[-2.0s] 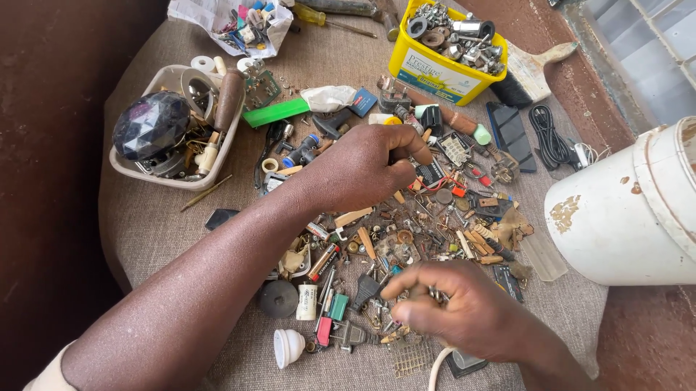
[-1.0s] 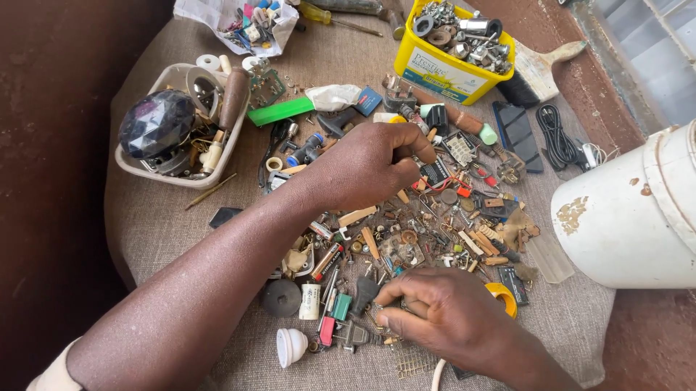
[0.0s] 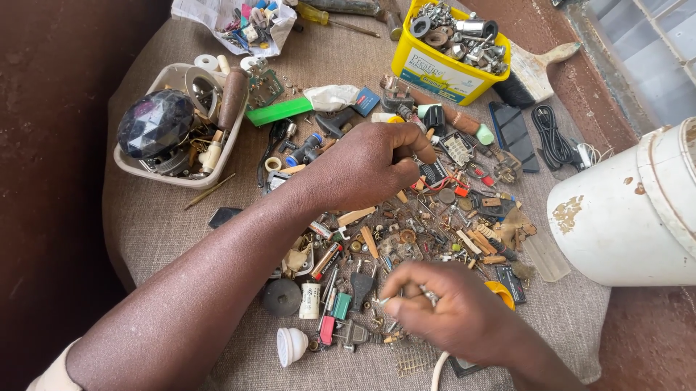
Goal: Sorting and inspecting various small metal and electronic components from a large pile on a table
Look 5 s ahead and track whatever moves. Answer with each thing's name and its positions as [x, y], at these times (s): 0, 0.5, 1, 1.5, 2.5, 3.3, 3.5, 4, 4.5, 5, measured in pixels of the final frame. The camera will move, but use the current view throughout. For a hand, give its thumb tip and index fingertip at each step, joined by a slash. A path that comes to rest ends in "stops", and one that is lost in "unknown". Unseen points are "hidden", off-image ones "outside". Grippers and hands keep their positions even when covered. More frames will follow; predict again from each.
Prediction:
handful of small silver screws: [428, 295] hidden hidden hidden [491, 176] outside hidden hidden hidden hidden
left hand: [413, 169]/[425, 168] [414, 171]/[427, 167] [412, 171]/[425, 169] [414, 175]/[427, 171] [398, 139]/[421, 130] [396, 130]/[415, 129] stops
right hand: [388, 311]/[390, 307] [401, 327]/[389, 324] [407, 305]/[397, 298] [395, 323]/[400, 330] [495, 170]/[474, 158] outside outside outside outside/[418, 3] outside

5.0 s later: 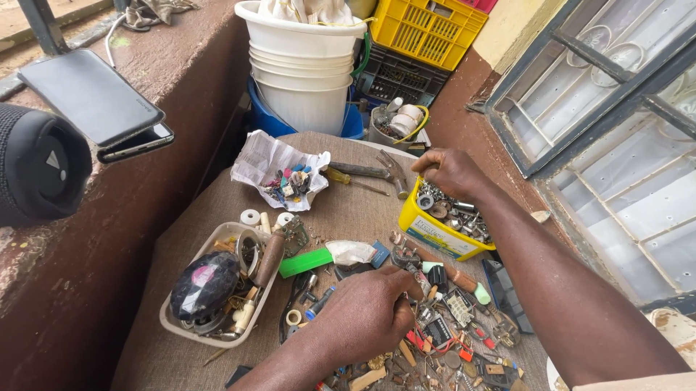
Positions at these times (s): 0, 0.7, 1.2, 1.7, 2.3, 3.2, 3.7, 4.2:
thin metal pins: [408, 298] [405, 299] hidden hidden hidden [418, 322] stops
small silver screw: hidden hidden hidden hidden hidden [442, 348] [466, 346] [452, 357]
left hand: [402, 305]/[417, 299] [399, 305]/[414, 300] [389, 279]/[407, 273] [426, 365]/[435, 360] [411, 329]/[430, 325] [414, 325]/[434, 315] stops
right hand: [427, 175]/[412, 171] [434, 179]/[418, 180] [440, 288]/[430, 277] [460, 349]/[449, 339] [446, 367]/[433, 360] [455, 356]/[441, 349] [472, 353]/[469, 342] [457, 362]/[437, 349]

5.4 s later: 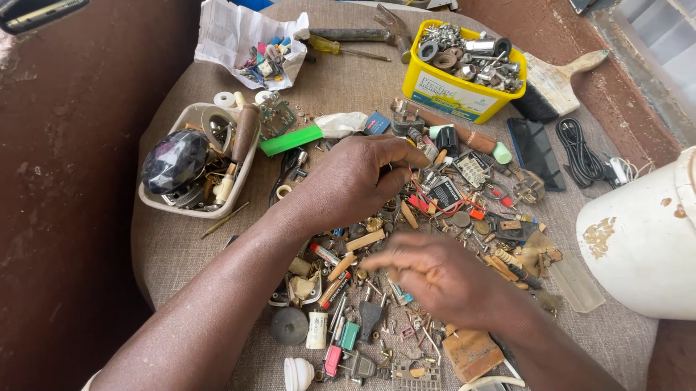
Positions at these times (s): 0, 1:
right hand: [393, 270]/[362, 268] [450, 260]/[417, 244]

